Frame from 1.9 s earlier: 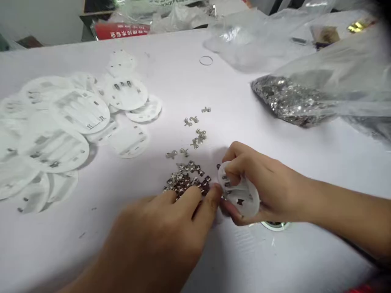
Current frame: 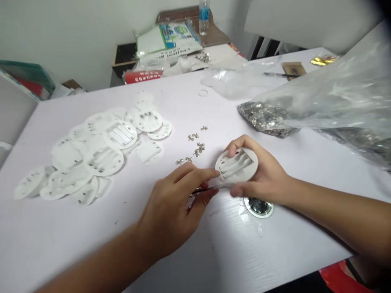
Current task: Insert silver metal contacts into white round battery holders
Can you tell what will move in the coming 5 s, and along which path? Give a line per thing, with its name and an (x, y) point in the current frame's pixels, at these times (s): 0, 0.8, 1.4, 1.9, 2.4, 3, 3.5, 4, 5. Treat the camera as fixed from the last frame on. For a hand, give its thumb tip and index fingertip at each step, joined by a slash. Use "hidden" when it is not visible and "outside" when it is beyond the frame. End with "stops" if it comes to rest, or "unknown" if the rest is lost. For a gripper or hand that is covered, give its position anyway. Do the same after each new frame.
white round battery holder: (236, 166) (238, 171) (230, 175) (233, 177) (232, 177) (235, 193) (234, 193) (228, 188) (226, 189)
small black-handled screwdriver: (200, 190) (194, 173) (186, 176) (192, 178) (191, 174) (198, 177) (198, 177) (194, 174) (201, 177)
left hand: (208, 189)/(218, 176) (227, 183)/(212, 174) (219, 187)/(209, 180) (223, 190)/(210, 180) (221, 192)/(211, 187) (225, 195)/(217, 189) (225, 193)/(216, 188) (225, 191)/(211, 187) (228, 191)/(215, 192)
right hand: (228, 194)/(232, 160) (252, 170)/(240, 193) (238, 179)/(236, 194) (239, 178)/(241, 194) (237, 178)/(232, 182) (238, 195)/(235, 189) (236, 194)/(237, 189) (237, 191)/(235, 183) (236, 196)/(232, 192)

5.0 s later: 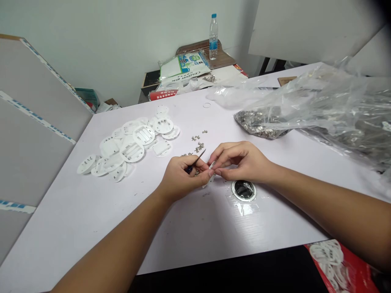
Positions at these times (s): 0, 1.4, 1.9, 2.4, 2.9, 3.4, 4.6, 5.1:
white round battery holder: (211, 171) (212, 178) (215, 164) (216, 167) (217, 164) (217, 164) hidden hidden
small black-handled screwdriver: (195, 162) (195, 160) (192, 154) (189, 155) (190, 154) (189, 153) (167, 141) (167, 140)
left hand: (213, 172)/(205, 175) (213, 168)/(206, 173) (207, 159)/(204, 165) (206, 168)/(202, 168) (208, 165)/(202, 165) (208, 161)/(204, 163) (174, 140)/(187, 141) (173, 140)/(183, 138)
right hand: (218, 175)/(214, 172) (219, 176)/(216, 173) (218, 163)/(210, 148) (217, 168)/(208, 154) (216, 167)/(209, 153) (215, 162)/(209, 152) unknown

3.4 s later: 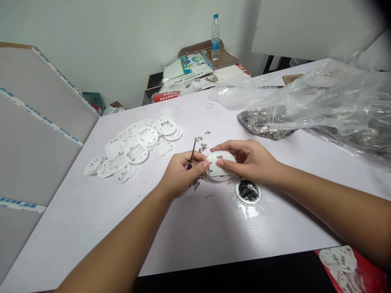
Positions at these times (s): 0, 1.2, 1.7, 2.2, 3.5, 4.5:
white round battery holder: (165, 149) (165, 149) (165, 149) (166, 149) (239, 126) (224, 143)
small black-handled screwdriver: (192, 155) (170, 143) (169, 142) hidden (220, 172) (176, 150)
left hand: (210, 163)/(207, 165) (176, 141)/(189, 142) (176, 141)/(185, 139) (169, 148)/(163, 143) (218, 173)/(225, 167) (191, 142)/(191, 144)

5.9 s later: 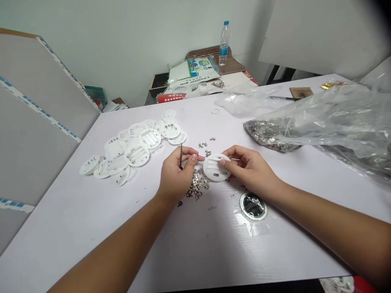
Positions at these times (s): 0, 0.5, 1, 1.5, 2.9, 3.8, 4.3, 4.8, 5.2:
white round battery holder: (216, 167) (215, 168) (213, 169) (213, 170) (214, 173) (221, 174) (226, 172) stops
small black-handled screwdriver: (181, 157) (182, 159) (182, 159) (185, 159) (186, 158) (190, 161) (209, 166) (209, 170) (210, 170)
left hand: (198, 155)/(197, 155) (204, 161)/(201, 161) (204, 162)/(201, 162) (206, 163)/(203, 163) (209, 164)/(205, 163) (211, 164)/(208, 167) (202, 169)/(209, 167) (203, 173)/(210, 171) (202, 173)/(211, 171)
right hand: (219, 160)/(223, 161) (217, 164)/(223, 163) (217, 169)/(221, 166) (217, 172)/(219, 168) (218, 171)/(221, 168) (215, 200)/(212, 155) (227, 188)/(213, 159) (225, 189)/(214, 166) (225, 189)/(215, 168)

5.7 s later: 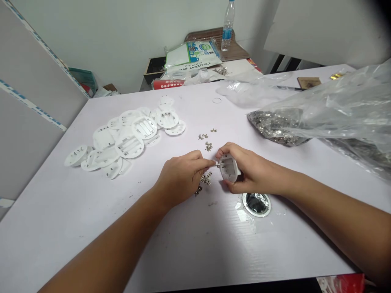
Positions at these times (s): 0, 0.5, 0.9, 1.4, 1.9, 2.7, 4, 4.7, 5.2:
white round battery holder: (229, 169) (229, 169) (229, 169) (228, 170) (228, 170) (228, 168) (228, 169) (228, 169) (238, 151)
small black-handled screwdriver: (211, 165) hidden hidden hidden hidden hidden hidden hidden (210, 157)
left hand: (204, 166)/(215, 164) (200, 166)/(218, 162) (197, 167)/(216, 163) (199, 167)/(216, 166) (199, 168)/(215, 168) (197, 170)/(219, 165) (199, 170)/(219, 168) (202, 173)/(216, 174) (207, 163)/(217, 154)
right hand: (226, 184)/(220, 162) (226, 184)/(220, 162) (226, 184)/(221, 162) (225, 184)/(220, 165) (224, 185)/(221, 164) (224, 186)/(222, 163) (224, 186)/(221, 163) (224, 187)/(221, 163) (232, 171)/(228, 143)

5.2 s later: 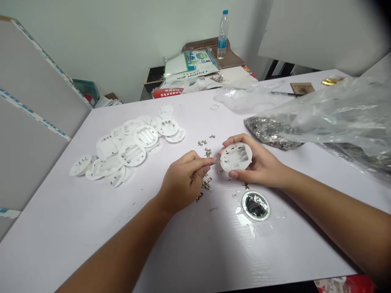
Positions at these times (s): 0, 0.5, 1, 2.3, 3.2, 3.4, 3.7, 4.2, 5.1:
white round battery holder: (236, 157) (226, 160) (225, 166) (227, 161) (227, 150) (227, 151) (222, 158) (218, 166) (218, 169)
small black-handled screwdriver: (210, 164) (195, 168) (192, 169) (190, 173) (204, 166) (198, 166) (189, 160) (188, 162) (195, 163)
left hand: (208, 170)/(217, 160) (216, 171)/(211, 171) (214, 179)/(209, 178) (215, 175)/(212, 169) (202, 171)/(202, 176) (202, 166)/(201, 171) (206, 162)/(203, 164) (205, 166)/(205, 163) (207, 168)/(205, 169)
right hand: (231, 177)/(227, 150) (238, 154)/(219, 167) (230, 165)/(229, 178) (239, 151)/(225, 166) (229, 161)/(231, 142) (229, 163)/(229, 143) (227, 171)/(222, 151) (226, 176)/(219, 158) (228, 177)/(221, 165)

